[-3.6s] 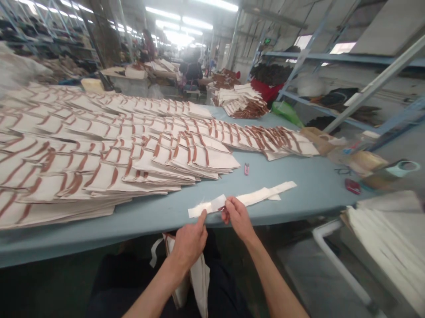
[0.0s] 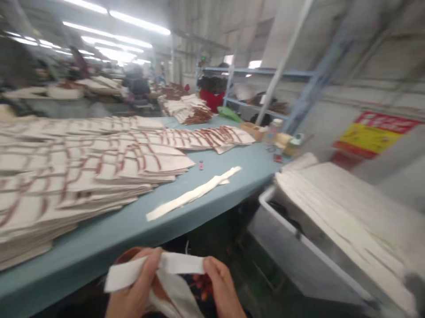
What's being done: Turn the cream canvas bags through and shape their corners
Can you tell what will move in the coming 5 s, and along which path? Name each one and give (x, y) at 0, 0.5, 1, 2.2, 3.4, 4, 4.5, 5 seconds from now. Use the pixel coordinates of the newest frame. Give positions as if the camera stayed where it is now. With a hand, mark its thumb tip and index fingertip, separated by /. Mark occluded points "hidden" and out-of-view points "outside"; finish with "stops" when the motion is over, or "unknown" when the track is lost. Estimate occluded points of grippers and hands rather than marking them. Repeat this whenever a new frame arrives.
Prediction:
cream canvas bag with brown lining: (163, 290) (104, 314) outside outside outside outside outside outside
short white fabric strip: (158, 267) outside (76, 296) (111, 290) (63, 302) (60, 307) outside outside
left hand: (160, 251)/(164, 263) (123, 296)/outside (87, 295)/(91, 317) outside (41, 311)/(69, 299) (49, 311)/(63, 312) outside outside
right hand: (205, 259)/(195, 274) (92, 305)/(86, 298) (61, 286)/(60, 298) (97, 281)/(115, 291) (64, 287)/(70, 295) (59, 295)/(64, 303) (50, 314)/outside (60, 310)/(61, 315)

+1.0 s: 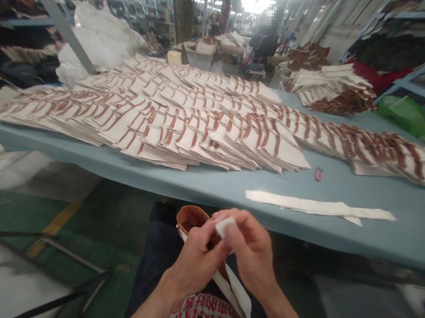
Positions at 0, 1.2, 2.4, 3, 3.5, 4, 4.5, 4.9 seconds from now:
cream canvas bag with brown lining: (209, 252) (206, 246) (201, 232) (199, 232) (194, 235) (190, 236) (198, 243) (198, 239)
short white fabric strip: (226, 230) (251, 252) (216, 225) (215, 227) (210, 238) (209, 252) (231, 277) (213, 280)
left hand: (228, 234)/(224, 250) (204, 238)/(210, 251) (207, 220)/(217, 225) (210, 224)/(212, 230) (203, 233)/(206, 244) (198, 236)/(197, 245) (202, 240)/(209, 251) (197, 242)/(198, 248)
right hand: (226, 218)/(223, 226) (245, 235)/(246, 250) (217, 214)/(218, 222) (215, 218)/(216, 226) (207, 225)/(210, 233) (203, 221)/(200, 223) (208, 230)/(202, 211) (203, 239)/(220, 246)

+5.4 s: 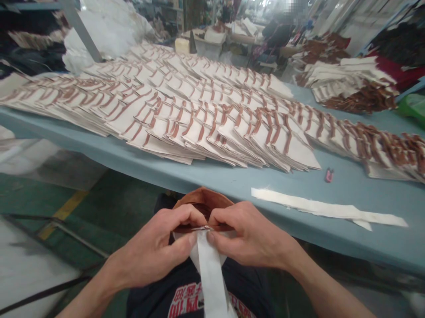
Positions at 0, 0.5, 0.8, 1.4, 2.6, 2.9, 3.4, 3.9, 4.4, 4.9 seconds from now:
cream canvas bag with brown lining: (203, 234) (208, 233) (208, 232) (209, 236) (207, 244) (209, 242) (209, 246) (213, 246) (211, 244) (207, 248)
short white fabric strip: (212, 276) (216, 276) (219, 276) (226, 284) (224, 290) (220, 287) (224, 292) (221, 292) (223, 302) (223, 309)
left hand: (199, 232)/(205, 241) (206, 236)/(215, 237) (210, 238)/(220, 231) (205, 237)/(214, 247) (203, 238)/(203, 256) (196, 232)/(197, 245) (207, 245)/(200, 248) (203, 239)/(201, 248) (203, 246)/(204, 263) (205, 266)/(216, 256)
right hand: (215, 235)/(224, 240) (217, 236)/(222, 240) (219, 233)/(221, 239) (224, 243)/(232, 252) (215, 253)/(223, 254) (216, 244)/(219, 247) (215, 248)/(221, 252) (216, 246)/(220, 251) (220, 255)/(224, 262) (213, 263)/(218, 262)

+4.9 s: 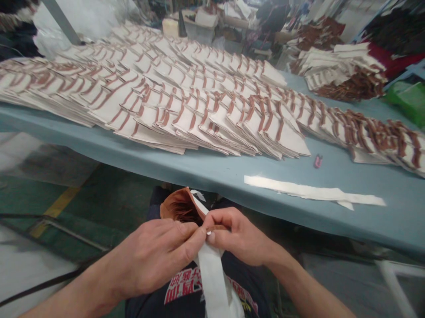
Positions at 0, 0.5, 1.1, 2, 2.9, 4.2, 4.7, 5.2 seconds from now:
cream canvas bag with brown lining: (198, 230) (200, 229) (203, 229) (211, 232) (220, 248) (202, 246) (206, 259) (224, 261)
short white fabric strip: (212, 283) (211, 279) (212, 270) (216, 266) (216, 263) (231, 282) hidden hidden
left hand: (195, 246)/(207, 237) (196, 241)/(208, 237) (199, 226)/(193, 244) (196, 225)/(204, 222) (218, 218)/(194, 234) (218, 278)/(200, 298) (252, 312)/outside outside
right hand: (204, 243)/(209, 243) (207, 237)/(209, 240) (217, 235)/(219, 242) (220, 232)/(221, 243) (219, 232)/(233, 244) (240, 247)/(228, 262) (198, 202)/(195, 213) (221, 215)/(226, 224)

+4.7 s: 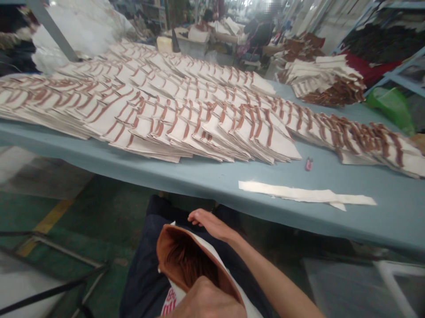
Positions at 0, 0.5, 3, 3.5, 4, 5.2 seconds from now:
cream canvas bag with brown lining: (203, 269) (222, 268) outside outside stops
left hand: outside outside outside (132, 145)/(139, 149) (179, 160)/(179, 167) (199, 174)/(197, 177)
right hand: (194, 210)/(191, 222) (217, 222)/(222, 232) unknown

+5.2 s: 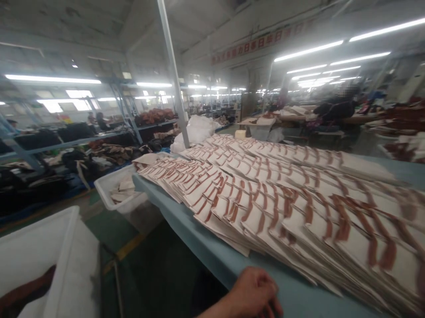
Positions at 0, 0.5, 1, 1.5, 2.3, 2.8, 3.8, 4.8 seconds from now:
cream canvas bag with brown lining: hidden hidden (187, 183) (187, 183) (199, 185) (202, 184) (247, 303) outside
left hand: (280, 291)/(275, 292) (259, 273)/(258, 276) (175, 207)/(177, 206) (169, 191)/(171, 190) (197, 193)/(196, 192) (200, 178)/(201, 178) (269, 304)/(258, 266) outside

